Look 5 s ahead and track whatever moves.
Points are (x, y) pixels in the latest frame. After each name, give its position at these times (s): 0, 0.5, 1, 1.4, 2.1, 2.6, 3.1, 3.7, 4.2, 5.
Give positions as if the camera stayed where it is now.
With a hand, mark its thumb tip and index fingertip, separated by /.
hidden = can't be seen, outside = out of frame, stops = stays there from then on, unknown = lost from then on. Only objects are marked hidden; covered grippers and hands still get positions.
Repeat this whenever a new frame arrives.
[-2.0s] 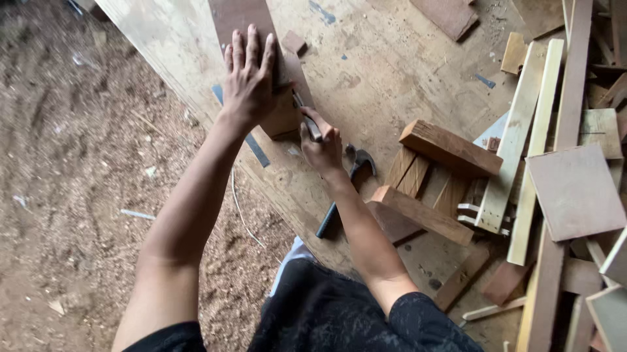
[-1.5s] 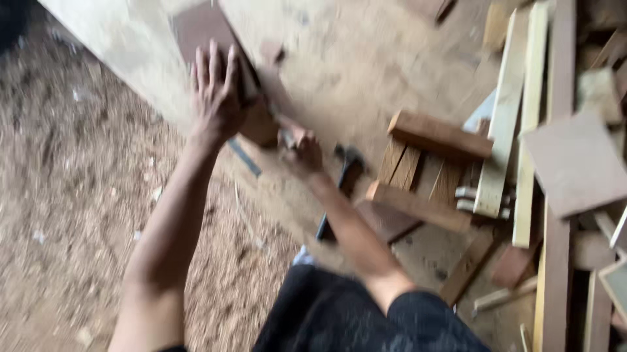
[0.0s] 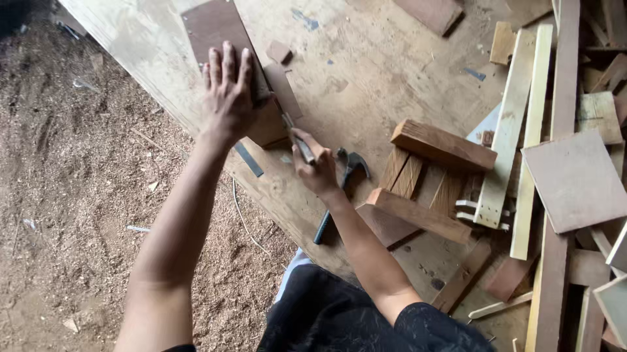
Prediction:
hand saw with wooden handle: (288, 121) (301, 144) (304, 134) (285, 110) (302, 153) (306, 157) (302, 155) (303, 143) (298, 153) (311, 167)
left hand: (273, 93)/(242, 42) (279, 84)/(248, 34) (271, 45)/(244, 13) (265, 57)/(226, 8) (265, 57)/(229, 11) (266, 57)/(229, 12) (268, 60)/(229, 13) (271, 54)/(226, 14) (262, 53)/(223, 10) (267, 56)/(227, 12)
right hand: (298, 137)/(299, 120) (312, 185)/(316, 168) (326, 180)/(331, 170) (298, 146)/(303, 143) (321, 196)/(331, 194) (326, 192)/(330, 189) (323, 194)/(320, 200) (321, 194)/(321, 200) (313, 196)/(318, 177) (327, 205)/(328, 224)

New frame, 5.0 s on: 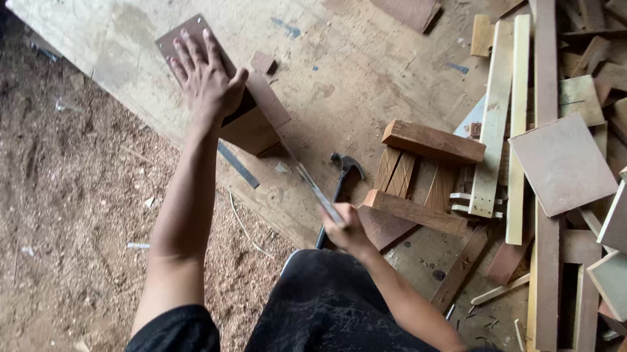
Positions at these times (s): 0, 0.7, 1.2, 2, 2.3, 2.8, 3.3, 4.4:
hand saw with wooden handle: (302, 171) (287, 150) (308, 174) (295, 165) (298, 175) (300, 203) (309, 210) (279, 204)
tapered brown plywood box: (227, 92) (227, 93) (225, 93) (231, 104) (233, 119) (234, 166) (233, 184) (221, 189)
left hand: (246, 67)/(202, 29) (244, 71)/(203, 31) (242, 72)/(203, 28) (237, 70)/(185, 27) (243, 95)/(184, 56) (230, 141)/(164, 118) (227, 159)/(161, 152) (238, 160)/(180, 148)
right hand: (321, 207)/(325, 225) (306, 187)/(306, 177) (330, 208)/(335, 190) (315, 199)/(314, 177) (316, 211)/(316, 186) (328, 237)/(324, 213) (347, 225)/(334, 209) (307, 227)/(296, 206)

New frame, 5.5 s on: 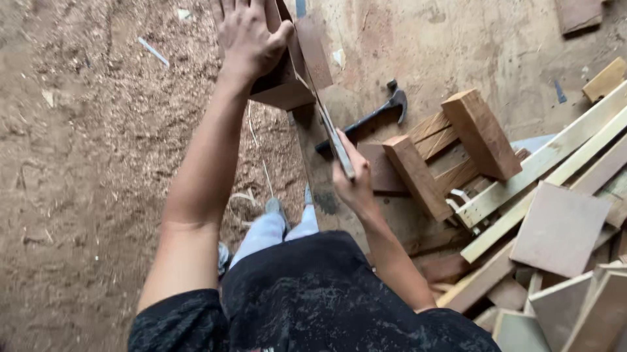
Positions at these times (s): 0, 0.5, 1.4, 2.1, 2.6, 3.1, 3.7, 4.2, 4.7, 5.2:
hand saw with wooden handle: (322, 110) (335, 114) (330, 170) (382, 139) (400, 85) (402, 80) (409, 74) (394, 109) (384, 125) (382, 129)
tapered brown plywood box: (270, 45) (290, 42) (308, 56) (429, 25) (431, 3) outside outside outside outside outside
left hand: (289, 22)/outside (317, 27)/outside (341, 30)/outside (491, 1)/outside (481, 1)/outside outside outside outside outside outside
right hand: (340, 154)/(340, 126) (347, 164)/(350, 136) (330, 216)/(341, 188) (359, 179)/(374, 167) (385, 115)/(403, 89) (380, 115)/(399, 97) (395, 96)/(410, 80) (363, 141)/(374, 134) (363, 164)/(372, 152) (359, 167)/(369, 157)

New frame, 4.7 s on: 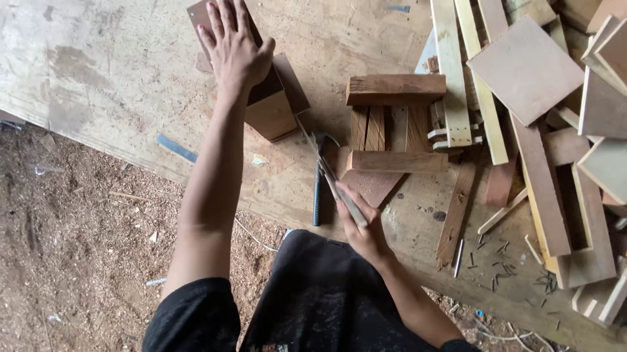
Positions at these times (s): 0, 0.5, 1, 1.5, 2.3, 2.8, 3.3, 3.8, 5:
hand saw with wooden handle: (320, 160) (323, 162) (328, 163) (321, 137) (328, 158) (327, 167) (328, 167) (321, 162) (311, 140)
right hand: (340, 195)/(335, 182) (341, 199)/(337, 186) (349, 205)/(348, 190) (334, 176)/(334, 155) (346, 194)/(343, 170) (348, 205)/(347, 185) (351, 204)/(348, 186) (343, 205)/(339, 188) (326, 186)/(330, 169)

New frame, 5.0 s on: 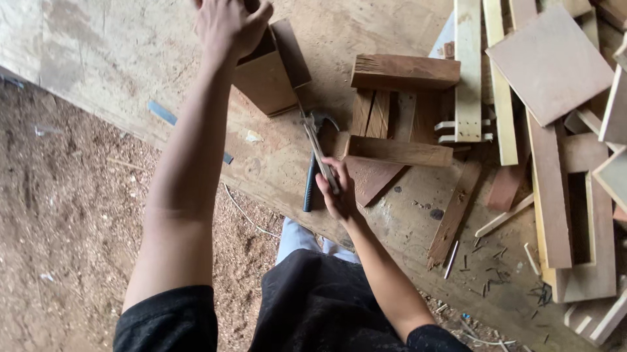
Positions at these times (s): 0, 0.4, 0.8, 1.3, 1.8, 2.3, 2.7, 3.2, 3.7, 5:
hand saw with wooden handle: (308, 127) (314, 143) (303, 113) (320, 142) (322, 134) (314, 105) (303, 109) (303, 103) (302, 111) (305, 130)
tapered brown plywood box: hidden hidden (250, 47) (254, 43) (254, 43) (253, 37) (258, 41) (260, 39) (254, 43) hidden
right hand: (320, 177)/(325, 160) (329, 189)/(331, 170) (321, 154)/(320, 135) (335, 188)/(335, 166) (340, 187)/(357, 169) (320, 143)/(325, 135) (301, 162)/(302, 153) (308, 150)/(312, 140) (309, 151)/(312, 144) (320, 169)/(319, 148)

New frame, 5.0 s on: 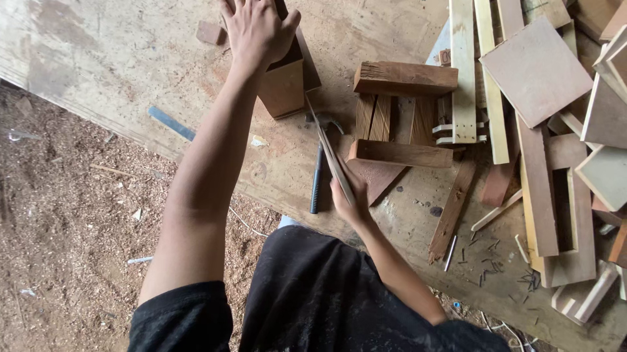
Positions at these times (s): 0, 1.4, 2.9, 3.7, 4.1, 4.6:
hand saw with wooden handle: (321, 135) (310, 105) (320, 138) (311, 121) (318, 112) (343, 150)
right hand: (334, 172)/(334, 153) (318, 138)/(315, 123) (337, 179)/(335, 157) (326, 159)/(324, 142) (329, 144)/(326, 135) (360, 188)/(380, 170)

